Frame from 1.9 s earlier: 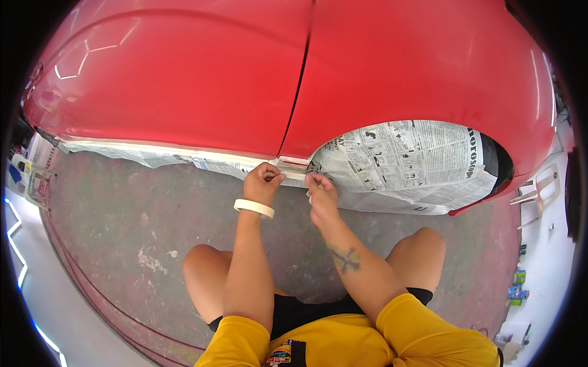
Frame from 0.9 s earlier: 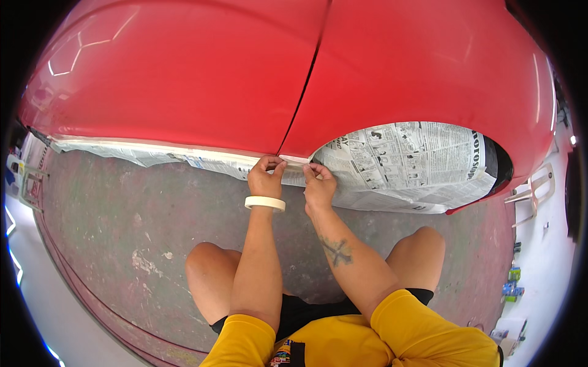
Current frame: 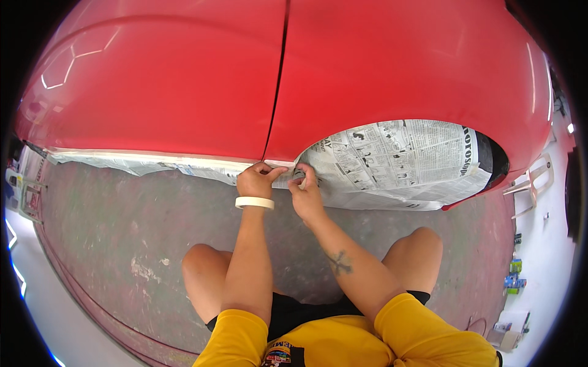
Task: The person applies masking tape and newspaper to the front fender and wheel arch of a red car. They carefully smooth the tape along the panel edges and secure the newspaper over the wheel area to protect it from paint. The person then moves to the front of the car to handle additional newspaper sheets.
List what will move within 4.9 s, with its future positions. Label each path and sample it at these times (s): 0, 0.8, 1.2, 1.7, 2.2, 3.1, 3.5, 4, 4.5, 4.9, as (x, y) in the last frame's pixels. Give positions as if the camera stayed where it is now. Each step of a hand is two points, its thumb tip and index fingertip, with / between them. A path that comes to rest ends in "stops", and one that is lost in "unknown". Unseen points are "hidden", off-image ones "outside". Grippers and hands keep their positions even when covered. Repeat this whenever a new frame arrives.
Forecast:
masking tape roll: hidden (289, 185) (316, 234) (313, 211) (304, 205) (299, 216) (307, 216) (308, 216) hidden hidden
short masking tape strip: hidden hidden hidden hidden hidden hidden (298, 220) (276, 176) (279, 175) (283, 172)
left hand: (283, 169)/(269, 174) (268, 165)/(263, 170) (269, 170)/(263, 178) (268, 172)/(261, 181) (301, 218)/(297, 197) (289, 212)/(285, 207) (297, 218)/(291, 220) (282, 179)/(276, 179) (282, 175)/(277, 176) (283, 173)/(277, 175)
right hand: (290, 182)/(296, 168) (274, 187)/(294, 163) (307, 238)/(311, 223) (314, 224)/(309, 212) (302, 222)/(298, 213) (299, 226)/(294, 226) (308, 215)/(309, 206) (304, 220)/(308, 214) (294, 207)/(296, 196) (288, 196)/(292, 172)

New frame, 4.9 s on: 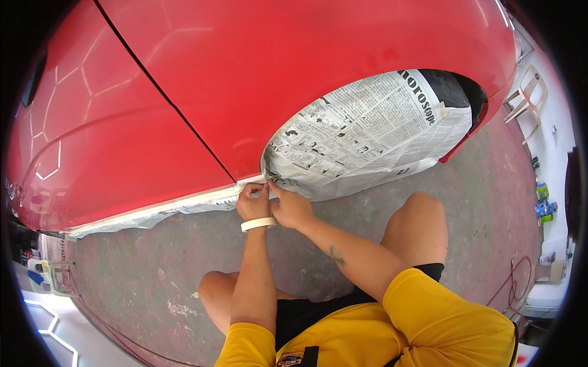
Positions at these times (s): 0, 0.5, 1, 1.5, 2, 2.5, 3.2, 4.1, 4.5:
masking tape roll: hidden hidden (298, 240) (417, 307) (501, 340) (535, 277) (544, 263) (555, 239) hidden
left hand: (265, 185)/(260, 189) (264, 194)/(253, 203) (249, 211)/(238, 215) (326, 286)/(316, 280) outside/(287, 359) outside outside outside (515, 348)/(508, 353)
right hand: (274, 205)/(272, 181) (262, 211)/(270, 179) (293, 247)/(294, 225) (424, 282)/(426, 261) (505, 332)/(503, 328) (531, 269)/(527, 272) (539, 261)/(542, 257) (552, 245)/(549, 243) (553, 191)/(551, 192)

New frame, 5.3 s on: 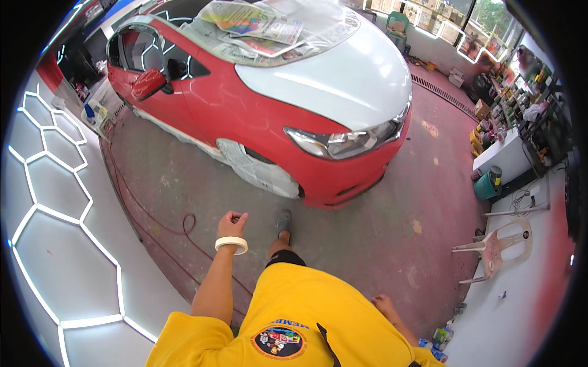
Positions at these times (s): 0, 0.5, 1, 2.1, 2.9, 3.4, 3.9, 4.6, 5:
masking tape roll: hidden hidden hidden (421, 58) hidden hidden (345, 251) (290, 233) (294, 217)
colorful newspaper sheet: (248, 20) (250, 17) (257, 21) (347, 32) (257, 224) (191, 260) (245, 285) (212, 302) (212, 297)
left hand: (244, 214)/(241, 219) (248, 40)/(246, 33) (263, 34)/(261, 34) (289, 10)/(292, 4) (253, 235)/(253, 229) (145, 253)/(133, 247) (228, 288)/(226, 281) (196, 311)/(191, 309) (186, 292)/(187, 291)
right hand: (371, 298)/(373, 299) (365, 254)/(367, 256) (364, 246)/(367, 248) (421, 51)/(420, 40) (274, 231)/(276, 207) (305, 226)/(315, 207) (327, 283)/(339, 273) (286, 265)/(298, 255) (285, 240)/(297, 238)

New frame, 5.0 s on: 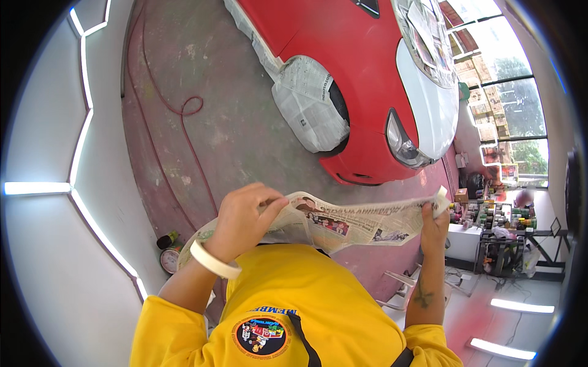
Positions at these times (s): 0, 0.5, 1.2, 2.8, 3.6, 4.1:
masking tape roll: (440, 195) hidden hidden hidden (461, 167) (421, 189)
colorful newspaper sheet: (322, 222) (335, 201) (352, 161) (391, 256) (440, 157) (465, 111)
newspaper sheet with dark photos: hidden hidden outside outside (429, 16) (429, 16)
left hand: (283, 203)/(278, 200) (295, 164)/(290, 164) (225, 101)/(227, 113) (438, 24)/(439, 25) (434, 130)/(466, 131) (470, 65)/(466, 64)
right hand: (423, 204)/(420, 205) (433, 180)/(427, 173) (450, 174)/(442, 170) (411, 295)/(403, 288) (452, 172)/(452, 170) (436, 189)/(427, 178)

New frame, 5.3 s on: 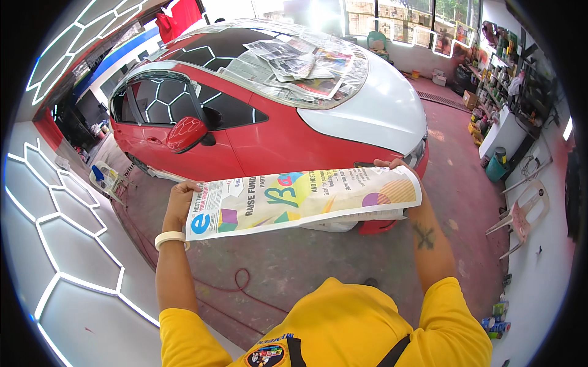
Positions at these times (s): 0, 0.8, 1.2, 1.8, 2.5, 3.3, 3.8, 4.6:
masking tape roll: hidden (454, 162) (457, 156) (460, 147) (426, 219) (375, 245) hidden hidden
colorful newspaper sheet: (303, 200) (379, 179) (416, 204) (412, 226) (369, 269) (316, 241) (310, 251) (309, 295)
left hand: (198, 190)/(199, 186) (350, 173)/(343, 153) (402, 170)/(389, 148) (382, 211)/(376, 192) (342, 249)/(343, 233) (294, 259)/(300, 254) (299, 281)/(302, 274) (284, 288)/(288, 288)
right hand: (397, 168)/(390, 167) (429, 168)/(430, 131) (443, 141)/(433, 133) (443, 168)/(439, 173) (402, 241)/(393, 236) (356, 264)/(354, 262) (345, 262)/(344, 264) (339, 291)/(343, 293)

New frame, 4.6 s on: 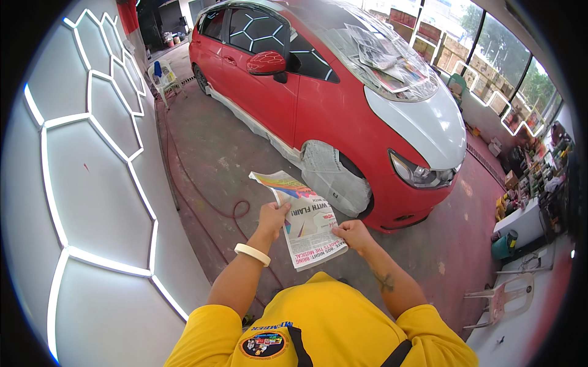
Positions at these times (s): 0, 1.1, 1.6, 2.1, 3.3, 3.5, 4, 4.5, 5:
masking tape roll: hidden (327, 182) (350, 167) (378, 94) (339, 129) (332, 127) (382, 36) (497, 47) (379, 153)
colorful newspaper sheet: (305, 220) (306, 243) (319, 231) (333, 212) (306, 225) (308, 227) (329, 184) (337, 174) (338, 238)
left hand: (288, 204)/(290, 207) (306, 226)/(303, 218) (319, 209)/(319, 207) (310, 219)/(308, 215) (306, 189)/(304, 181) (305, 187)/(304, 183) (285, 214)/(287, 211) (234, 213)/(233, 210) (334, 198)/(332, 191)
right hand: (331, 229)/(333, 235) (308, 219)/(309, 214) (321, 208)/(326, 202) (344, 150)/(349, 148) (310, 183)/(314, 175) (306, 182)/(312, 175) (347, 92)/(357, 90) (444, 82)/(450, 83) (339, 200)/(349, 193)

